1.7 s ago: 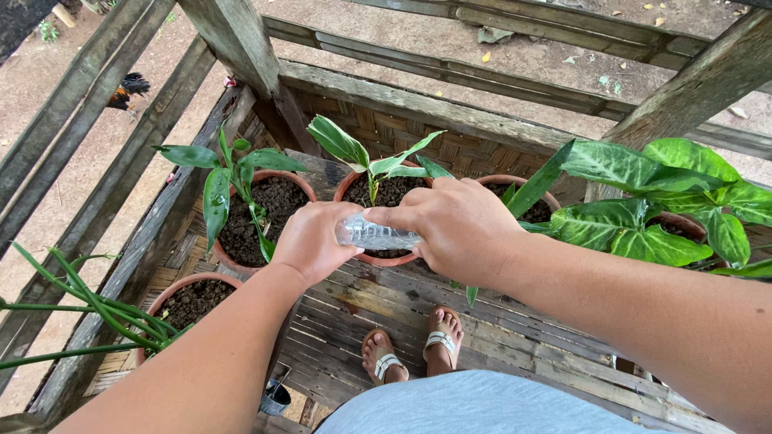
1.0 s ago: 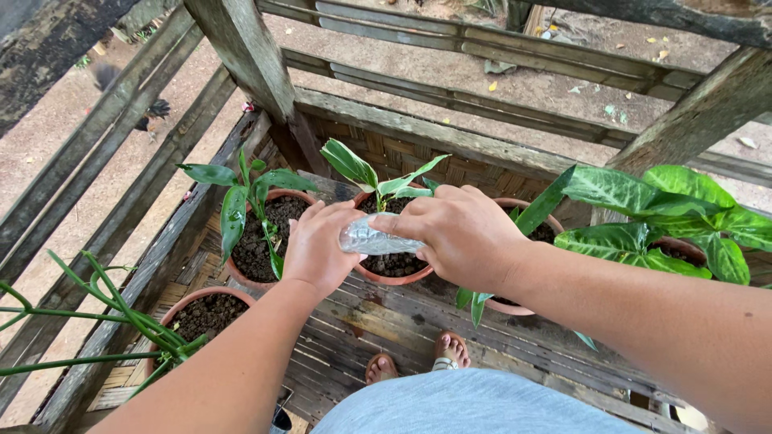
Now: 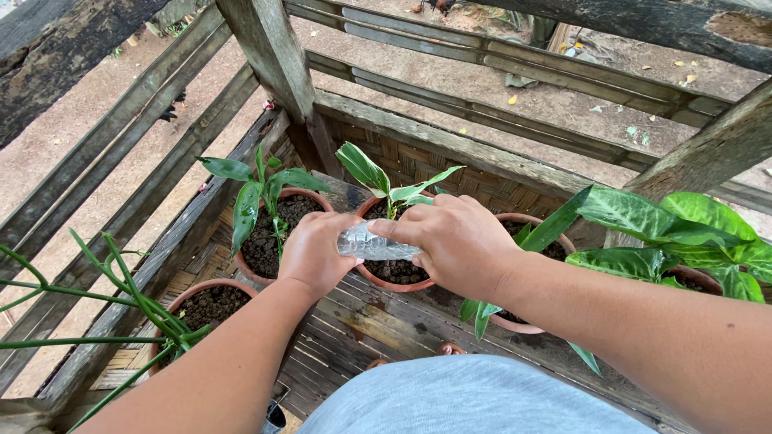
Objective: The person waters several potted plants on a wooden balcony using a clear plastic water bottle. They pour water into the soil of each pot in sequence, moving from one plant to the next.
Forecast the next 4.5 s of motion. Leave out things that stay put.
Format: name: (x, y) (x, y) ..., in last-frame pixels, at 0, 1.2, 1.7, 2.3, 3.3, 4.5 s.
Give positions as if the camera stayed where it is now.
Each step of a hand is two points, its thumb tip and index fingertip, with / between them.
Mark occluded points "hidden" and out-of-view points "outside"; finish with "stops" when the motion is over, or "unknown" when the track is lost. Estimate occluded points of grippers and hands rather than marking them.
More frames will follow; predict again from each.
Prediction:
clear plastic water bottle: (381, 244) (381, 239) (381, 241) (393, 239) stops
left hand: (358, 262)/(361, 222) (357, 256)/(361, 218) (357, 260)/(360, 219) (368, 256)/(373, 220) stops
right hand: (422, 251)/(373, 230) (421, 246)/(371, 226) (423, 252)/(371, 226) (428, 260)/(392, 222) (436, 254)/(402, 220) (432, 254)/(398, 223)

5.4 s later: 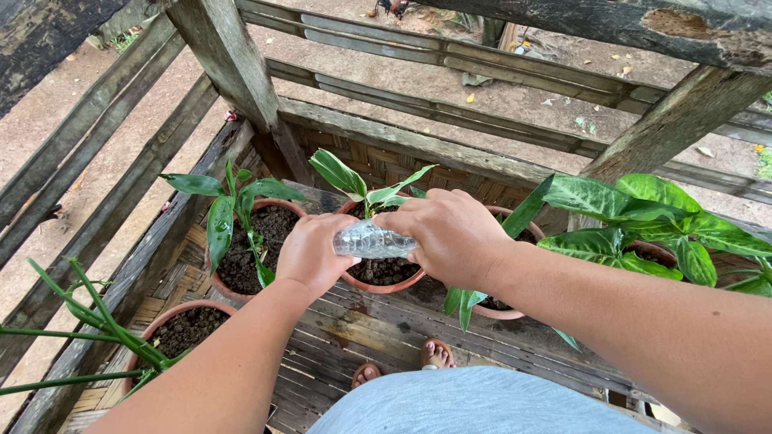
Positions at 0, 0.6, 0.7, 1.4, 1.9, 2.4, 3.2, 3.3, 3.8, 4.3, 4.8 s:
clear plastic water bottle: (379, 241) (374, 242) (374, 242) (372, 240) (371, 241) (377, 242) (389, 237) (390, 236) (394, 229) (393, 230) (398, 220)
left hand: (355, 260)/(356, 225) (351, 260)/(352, 224) (348, 261)/(352, 226) (350, 260)/(352, 228) (350, 261)/(351, 225) (354, 264)/(353, 225) (360, 256)/(362, 228) (362, 256)/(364, 225) (367, 252)/(365, 216) (367, 252)/(365, 217) (372, 242)/(371, 208)
right hand: (413, 255)/(372, 223) (407, 254)/(370, 225) (406, 254)/(368, 226) (406, 253)/(367, 224) (405, 253)/(366, 224) (414, 249)/(372, 227) (439, 260)/(385, 208) (440, 256)/(397, 221) (442, 242)/(406, 215) (440, 245)/(403, 210) (443, 235)/(410, 203)

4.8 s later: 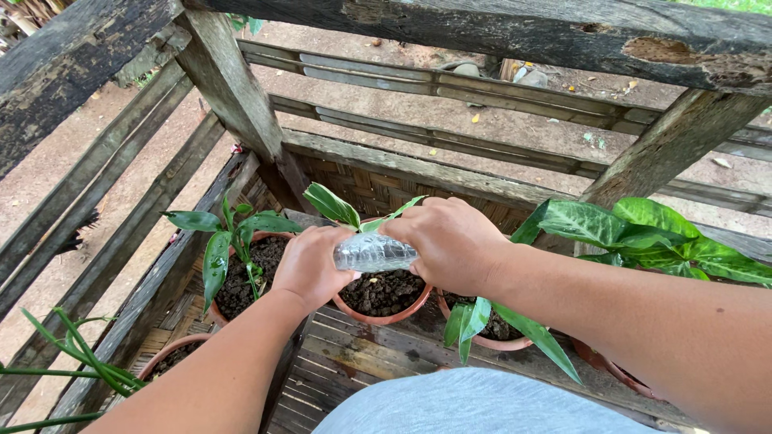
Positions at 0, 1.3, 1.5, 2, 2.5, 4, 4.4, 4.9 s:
clear plastic water bottle: (378, 253) (373, 246) (372, 246) (375, 249) (375, 254) (383, 258) (393, 260) (401, 270)
left hand: (355, 274)/(354, 240) (344, 266)/(343, 238) (346, 268)/(343, 239) (351, 270)/(345, 246) (350, 273)/(346, 250) (357, 276)/(354, 248) (366, 277)/(365, 249) (376, 289)/(377, 261)
right hand: (418, 269)/(385, 238) (426, 268)/(369, 225) (423, 257)/(371, 228) (420, 257)/(379, 234) (421, 261)/(380, 236) (430, 271)/(387, 245) (437, 275)/(399, 246) (442, 291)/(408, 259)

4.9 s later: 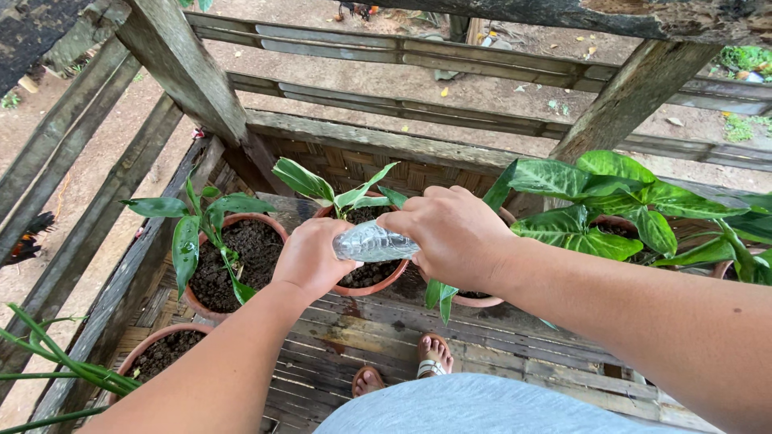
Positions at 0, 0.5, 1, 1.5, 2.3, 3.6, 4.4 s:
clear plastic water bottle: (379, 242) (362, 254) (354, 257) (349, 254) (345, 255) (319, 246) (319, 247)
left hand: (355, 264)/(354, 236) (339, 278)/(334, 247) (334, 279)/(329, 255) (328, 277)/(324, 252) (323, 279)/(316, 257) (302, 267)/(295, 245) (298, 269)/(294, 247)
right hand: (420, 257)/(384, 229) (400, 264)/(364, 240) (394, 267)/(358, 240) (388, 263)/(352, 238) (386, 262)/(341, 239) (359, 259)/(318, 230) (358, 259)/(317, 231)

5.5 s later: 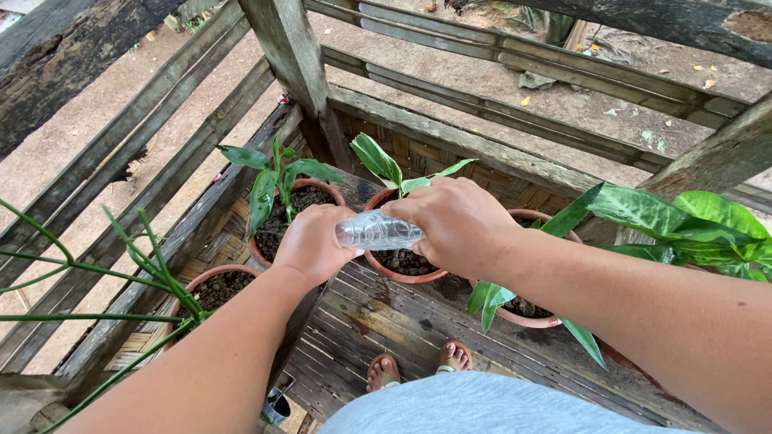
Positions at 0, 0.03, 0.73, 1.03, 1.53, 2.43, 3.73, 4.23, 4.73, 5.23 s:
clear plastic water bottle: (381, 231) (382, 231) (405, 226) (416, 219) (416, 214) (440, 228) (411, 236) (405, 230) stops
left hand: (359, 250)/(355, 227) (360, 251)/(355, 228) (378, 244)/(377, 219) (388, 233)/(390, 210) (388, 230)/(392, 207) (413, 243)/(420, 216) (387, 254)/(391, 225) (380, 249)/(386, 222) (383, 243)/(383, 211) (376, 243)/(386, 198)
right hand: (421, 251)/(386, 216) (423, 251)/(386, 216) (445, 249)/(409, 207) (455, 240)/(424, 199) (452, 238)/(423, 195) (484, 252)/(454, 215) (449, 257)/(416, 219) (443, 250)/(412, 216) (448, 245)/(417, 213) (451, 245)/(419, 215)

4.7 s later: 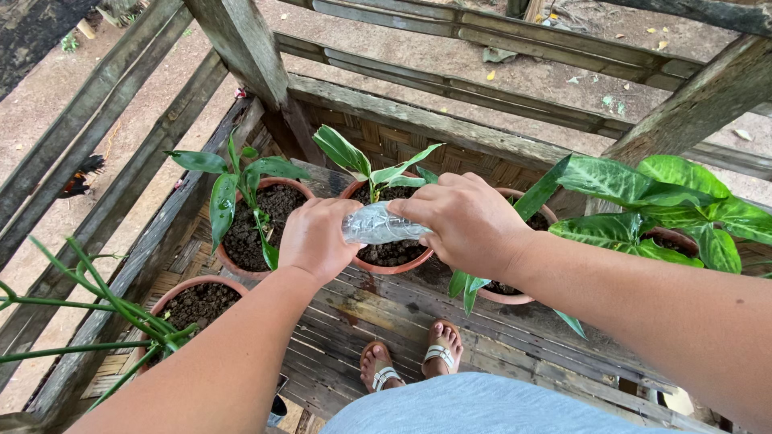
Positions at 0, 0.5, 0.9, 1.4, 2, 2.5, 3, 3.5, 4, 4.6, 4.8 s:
clear plastic water bottle: (386, 223) (387, 224) (391, 223) (389, 226) (388, 230) (399, 231) (418, 229) (427, 233) (410, 242) (396, 240) (394, 240)
left hand: (362, 242)/(358, 209) (355, 242)/(360, 195) (358, 237)/(360, 210) (362, 237)/(369, 194) (359, 243)/(365, 211) (373, 248)/(378, 215) (396, 247)/(402, 215) (407, 252)/(413, 221) (390, 263)/(392, 227) (377, 262)/(381, 214) (375, 261)/(379, 215)
right hand: (426, 239)/(392, 209) (429, 238)/(394, 211) (440, 252)/(392, 199) (434, 232)/(407, 213) (427, 233)/(397, 207) (440, 239)/(421, 225) (467, 258)/(452, 232) (471, 248)/(457, 236) (451, 253)/(434, 242) (439, 249)/(421, 238) (437, 248)/(420, 237)

